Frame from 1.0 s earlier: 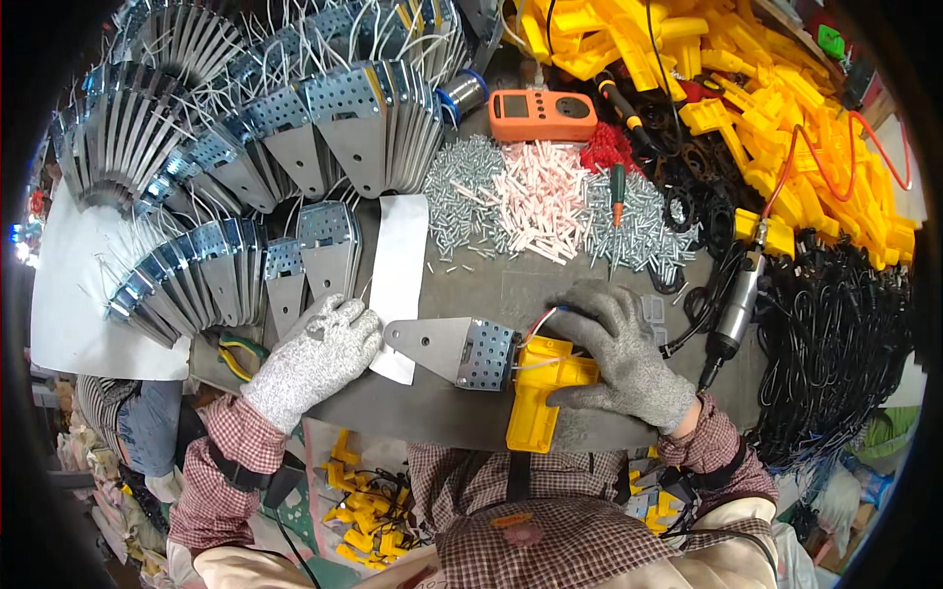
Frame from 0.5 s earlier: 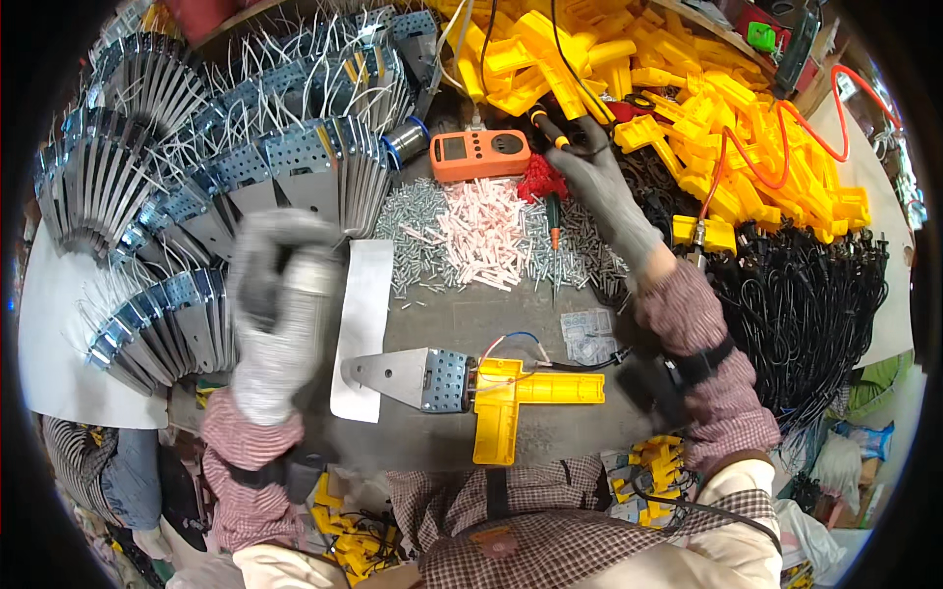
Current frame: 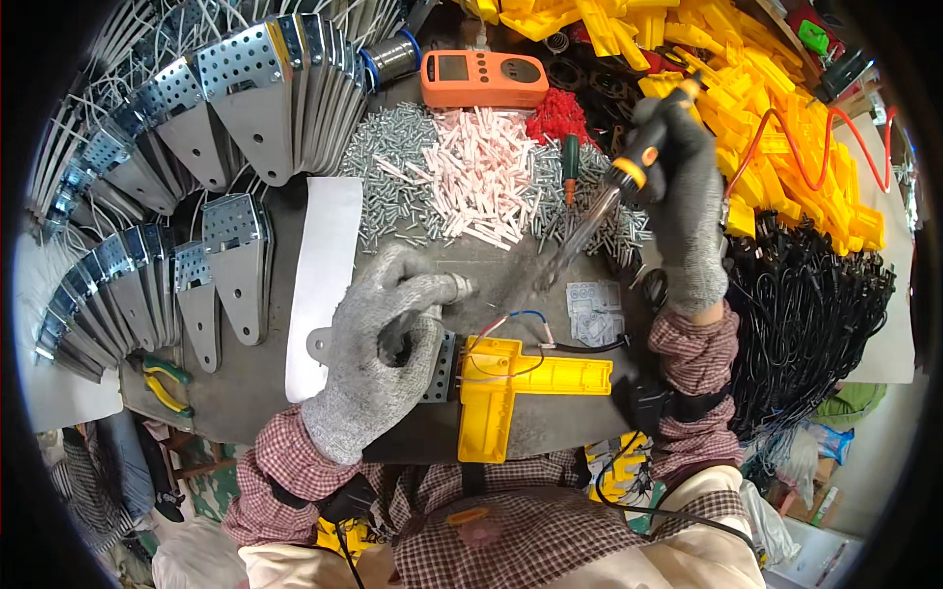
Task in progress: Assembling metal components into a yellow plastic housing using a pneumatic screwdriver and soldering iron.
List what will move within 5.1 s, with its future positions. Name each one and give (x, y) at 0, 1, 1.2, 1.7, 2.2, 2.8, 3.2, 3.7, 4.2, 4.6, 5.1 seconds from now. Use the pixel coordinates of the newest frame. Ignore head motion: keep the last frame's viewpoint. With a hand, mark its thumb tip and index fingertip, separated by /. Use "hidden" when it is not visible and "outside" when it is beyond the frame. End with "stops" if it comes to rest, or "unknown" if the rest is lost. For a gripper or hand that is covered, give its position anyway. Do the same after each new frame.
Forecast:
black and yellow soldering iron: (625, 177) (583, 189) (617, 190) (579, 229) (579, 224) (699, 124) (569, 70) (589, 86) stops
yellow housing with metal heating plate: (480, 374) (480, 374) (480, 374) (480, 374) (480, 374) (480, 374) (480, 374) (513, 379) (503, 375) (507, 371) (495, 370)
green-handled screwdriver: (570, 180) (570, 180) (570, 180) (570, 180) (570, 180) (570, 180) (570, 180) (570, 180) (570, 180) (570, 180) (609, 217)
black power cord: (592, 349) (592, 349) (592, 349) (592, 349) (592, 349) (592, 349) (589, 343) (585, 335) (585, 330) (648, 336) (614, 336)
left hand: (436, 306)/(464, 291) (450, 304)/(474, 287) (447, 323)/(463, 307) (453, 352)/(480, 329) (456, 353)/(485, 326) (346, 303)/(362, 258) (572, 353)/(573, 319) (519, 352)/(526, 331) (470, 380)/(495, 349) (471, 392)/(494, 373) (465, 403)/(491, 377)
right hand: (673, 101)/(637, 109) (632, 114)/(600, 124) (654, 119)/(619, 124) (615, 135)/(575, 155) (611, 134)/(574, 155) (744, 124)/(734, 126) (576, 75)/(581, 55) (563, 353)/(554, 326) (554, 319)/(544, 324) (532, 309)/(530, 292) (559, 206)/(560, 193)

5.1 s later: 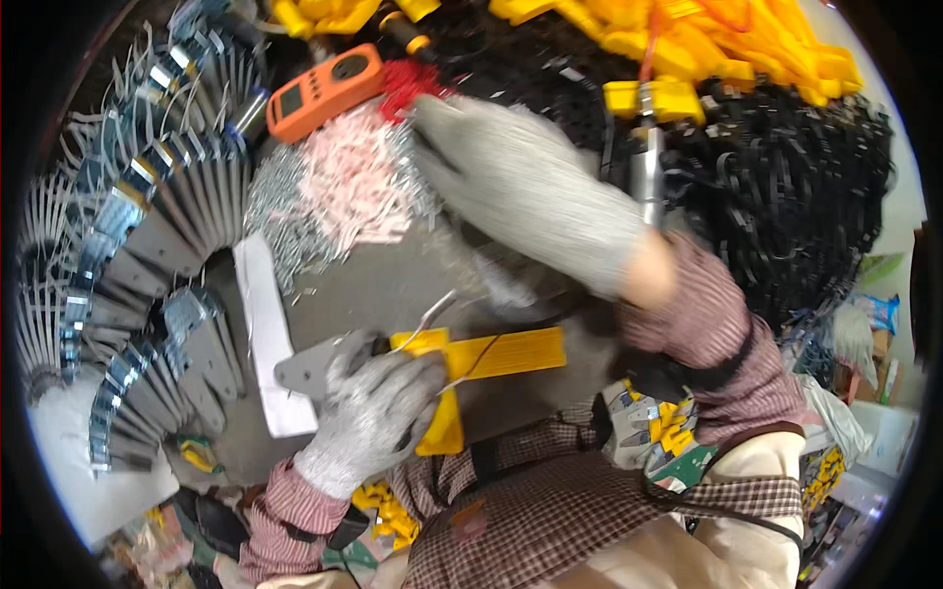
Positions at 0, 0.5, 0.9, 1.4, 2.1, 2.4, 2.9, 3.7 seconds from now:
yellow housing with metal heating plate: (439, 361) (390, 329) (374, 339) (392, 406) (373, 345) (381, 333) (371, 334) (392, 333)
green-handled screwdriver: (454, 176) (499, 229) (442, 307) (451, 233) (463, 150) stops
black power cord: (538, 317) (538, 317) hidden hidden (467, 292) (484, 283) (534, 238) (502, 270)
left hand: (422, 400)/(433, 369) (447, 387)/(421, 347) (444, 385)/(417, 351) (391, 199)/(319, 58) (386, 360)/(382, 321) (409, 375)/(412, 346) (422, 388)/(419, 351) (467, 409)/(420, 356)
right hand: (435, 177)/(438, 161) (435, 282)/(434, 259) (420, 331)/(412, 311) (399, 290)/(382, 247) (514, 290)/(480, 264) (529, 276)/(498, 254) (434, 335)/(404, 315) (599, 23)/outside

